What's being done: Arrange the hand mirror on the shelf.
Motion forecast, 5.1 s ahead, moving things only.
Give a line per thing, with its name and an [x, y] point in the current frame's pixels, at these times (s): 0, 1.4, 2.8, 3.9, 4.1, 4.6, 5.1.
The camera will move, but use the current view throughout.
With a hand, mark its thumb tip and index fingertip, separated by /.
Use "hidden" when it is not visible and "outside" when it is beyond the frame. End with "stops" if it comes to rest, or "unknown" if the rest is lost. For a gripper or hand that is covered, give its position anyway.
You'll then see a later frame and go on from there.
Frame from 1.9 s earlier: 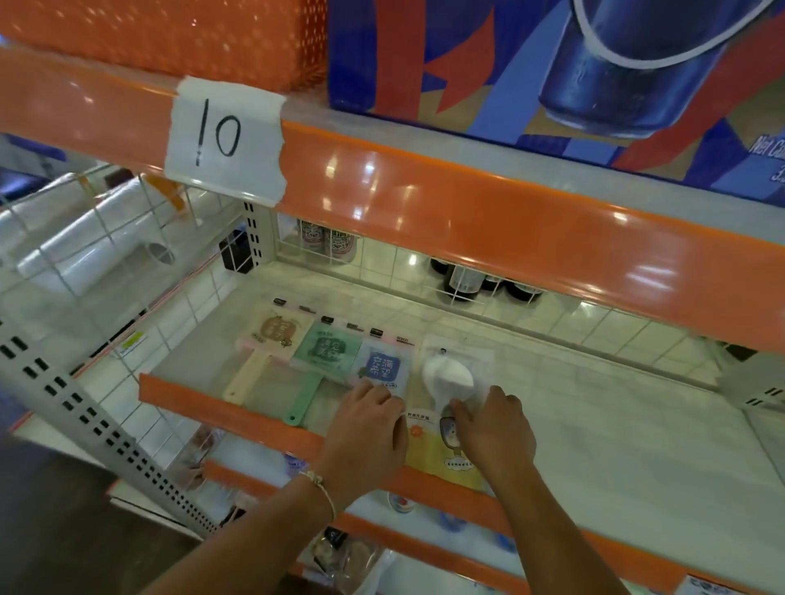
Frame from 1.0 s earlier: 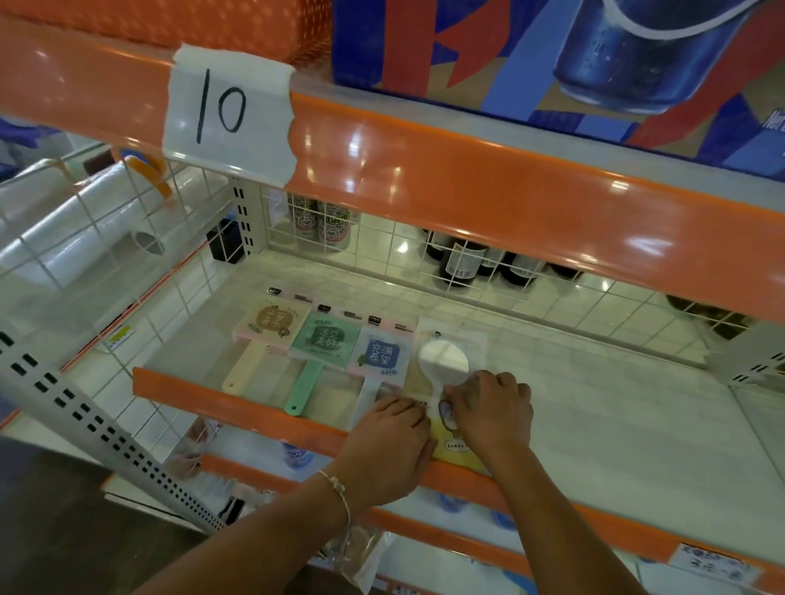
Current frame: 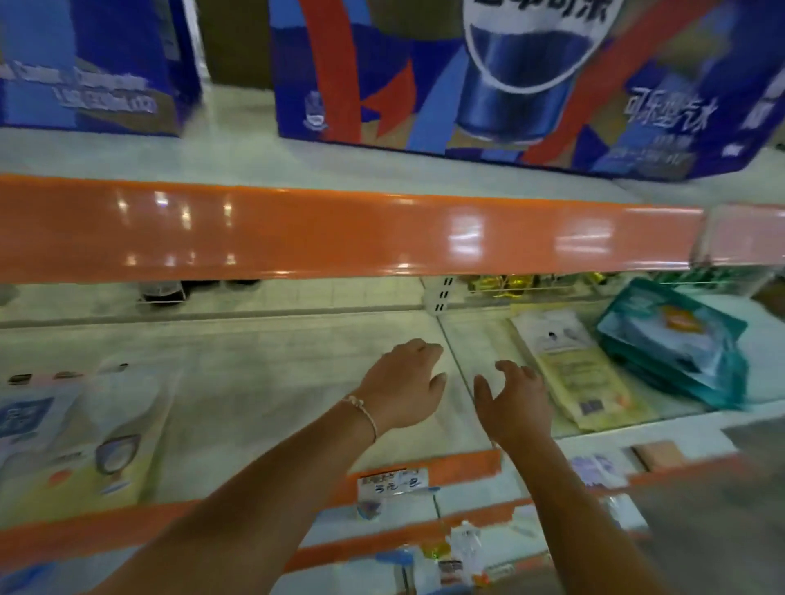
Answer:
packaged pink round hand mirror: [573, 366] [418, 358] [257, 412] [211, 416] stops
left hand: [444, 370]/[438, 347] [395, 342]/[404, 350] [149, 440]/[151, 405] [158, 447]/[158, 409] [154, 445]/[158, 413] [287, 384]/[287, 361] [491, 376]/[481, 354]
right hand: [480, 377]/[498, 366] [457, 343]/[455, 356] [234, 388]/[261, 385] [157, 428]/[210, 396] [167, 430]/[209, 389] [326, 385]/[341, 364] [541, 370]/[548, 365]

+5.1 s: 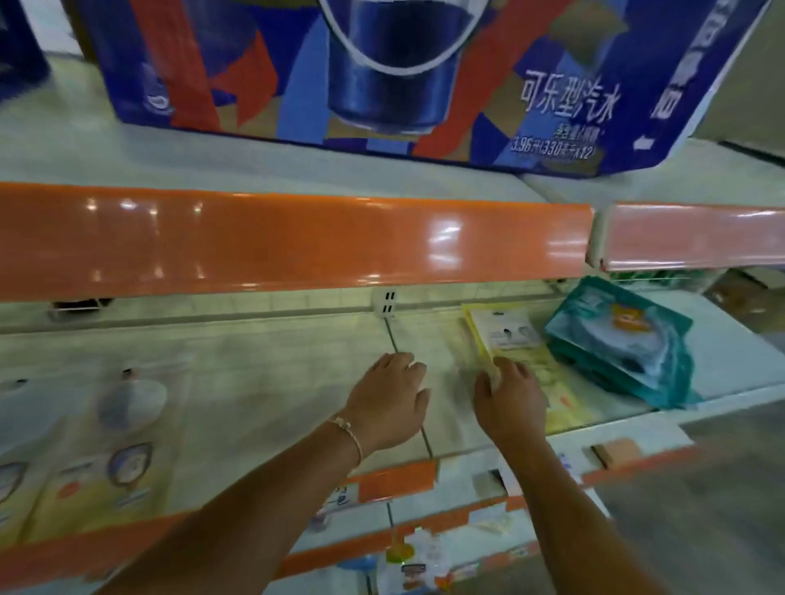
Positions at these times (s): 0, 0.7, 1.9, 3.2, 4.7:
packaged pink round hand mirror: [521, 358] [516, 355] [190, 447] [131, 440] [110, 439]
left hand: [427, 384]/[420, 360] [452, 383]/[444, 369] [147, 402]/[155, 411] [40, 487]/[57, 466] [36, 472]/[58, 453]
right hand: [483, 375]/[492, 370] [501, 362]/[500, 367] [203, 415]/[206, 410] [146, 415]/[169, 422] [128, 418]/[183, 392]

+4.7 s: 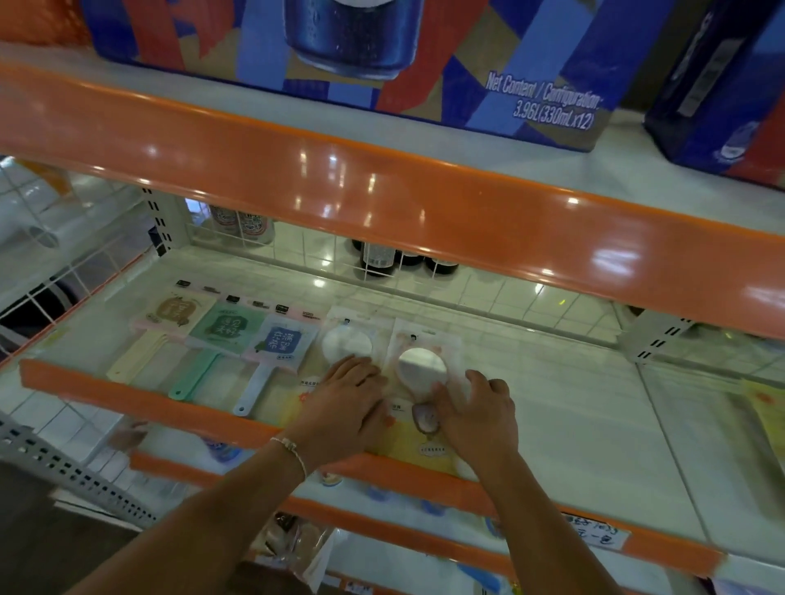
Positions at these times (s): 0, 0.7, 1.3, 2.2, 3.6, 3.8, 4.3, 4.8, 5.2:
packaged yellow round hand mirror: [770, 423] [770, 423] outside [670, 397] [482, 437] [477, 418] [521, 419] [504, 411] [492, 410]
left hand: [384, 400]/[384, 389] [732, 440]/[707, 431] [777, 474]/[730, 461] [693, 401]/[683, 424] [482, 412]/[454, 406] [472, 385]/[438, 380] [449, 387]/[446, 388] [432, 421]/[427, 400] [434, 424]/[426, 398]
right hand: [439, 381]/[466, 373] [769, 459]/outside outside outside/[776, 417] [548, 374]/[540, 338] [602, 366]/[538, 369] [541, 413]/[539, 404] [505, 407]/[529, 386] [488, 415]/[511, 396]

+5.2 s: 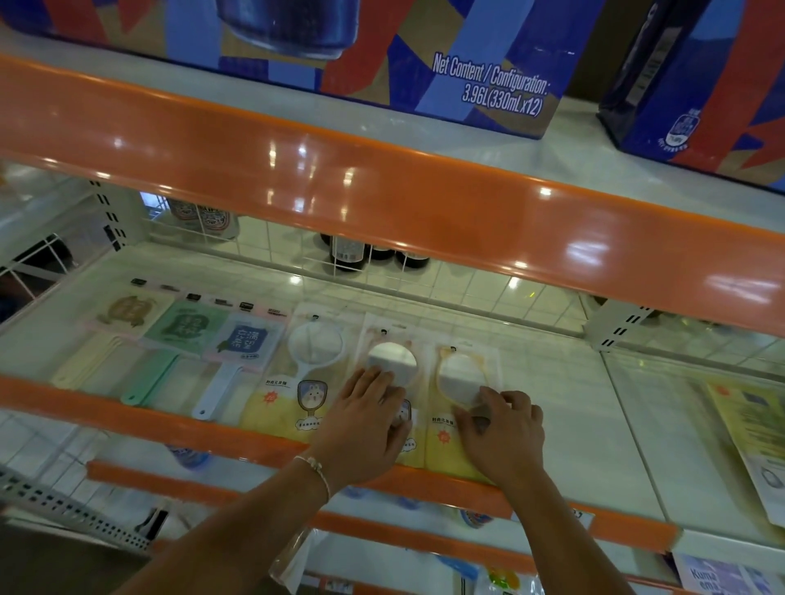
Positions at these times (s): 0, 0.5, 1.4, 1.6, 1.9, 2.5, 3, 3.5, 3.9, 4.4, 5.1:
packaged yellow round hand mirror: [756, 448] [756, 448] [756, 448] [756, 448] [759, 453] [709, 404] [612, 392] [553, 439] [520, 416] [502, 401] [468, 406]
left hand: [405, 418]/[397, 394] [407, 420]/[397, 395] [639, 416]/[618, 392] [705, 435]/[677, 414] [747, 452]/[706, 437] [735, 431]/[701, 430] [612, 379]/[611, 400] [559, 398]/[563, 336] [512, 395]/[480, 391] [472, 366]/[453, 384] [426, 422]/[419, 398]
right hand: [459, 408]/[482, 388] [444, 421]/[462, 399] [687, 430]/[691, 422] [745, 456]/[758, 456] [768, 472]/[763, 470] outside [686, 407]/[674, 408] [599, 432]/[582, 398] [641, 383]/[582, 371] [529, 395]/[520, 406] [494, 395]/[495, 402]

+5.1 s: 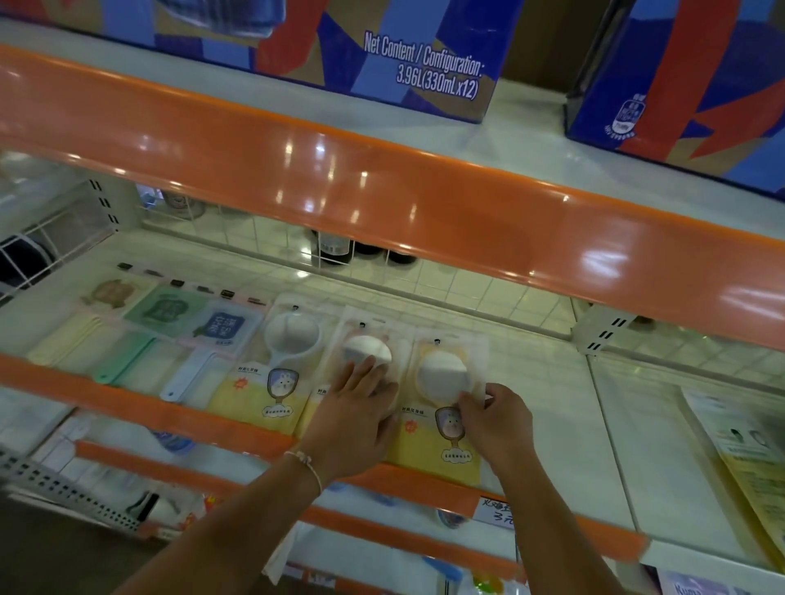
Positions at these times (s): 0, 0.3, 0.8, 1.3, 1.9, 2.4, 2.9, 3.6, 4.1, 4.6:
packaged green round hand mirror: [742, 466] [742, 466] [742, 466] [742, 466] [742, 466] [741, 471] [744, 435] [575, 408] [512, 429] [506, 445]
left hand: [393, 415]/[390, 392] [398, 418]/[389, 392] [410, 426]/[392, 385] [413, 412]/[396, 391] [634, 423]/[616, 391] [729, 463]/[706, 433] [711, 436]/[690, 420] [549, 369]/[585, 394] [484, 391]/[476, 399] [468, 396]/[457, 405]
right hand: [466, 392]/[468, 399] [439, 404]/[470, 400] [437, 406]/[468, 401] [468, 400]/[496, 389] [684, 446]/[700, 440] [757, 489]/[752, 486] [784, 441]/outside [633, 407]/[648, 430] [542, 403]/[531, 397] [519, 421]/[521, 420]

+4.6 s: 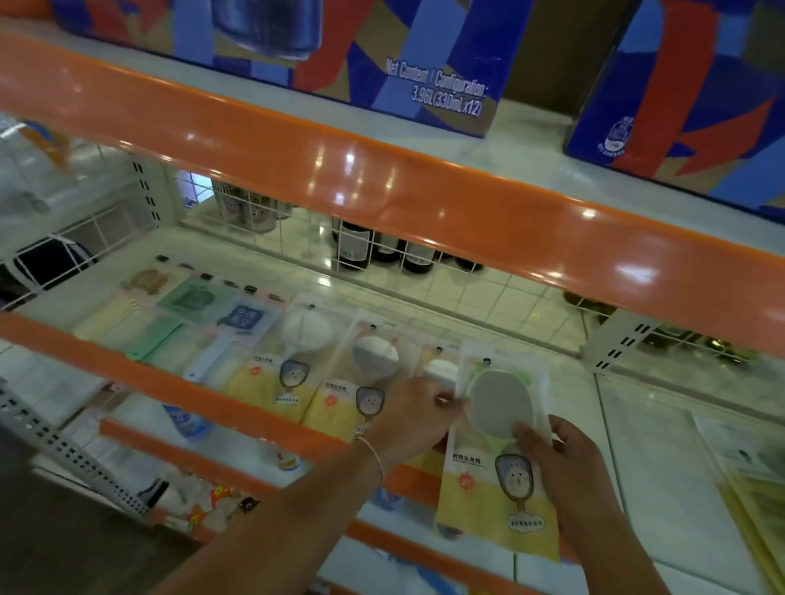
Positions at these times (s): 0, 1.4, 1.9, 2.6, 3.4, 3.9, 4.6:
packaged green round hand mirror: [500, 448] [526, 434] [527, 436] [561, 444] stops
packaged green round hand mirror: [751, 491] [751, 491] [751, 491] [751, 491] [758, 497] [660, 437] [583, 466]
left hand: [466, 398]/[456, 407] [463, 436]/[457, 408] [464, 435]/[458, 408] [613, 451]/[573, 437] [688, 497]/[673, 482] [644, 426]/[649, 459] [576, 408]/[572, 436]
right hand: [515, 425]/[517, 425] [518, 434]/[520, 427] [515, 435]/[515, 429] [660, 453]/[676, 442] outside/[784, 513] [759, 452]/[748, 456] [647, 460]/[626, 451]

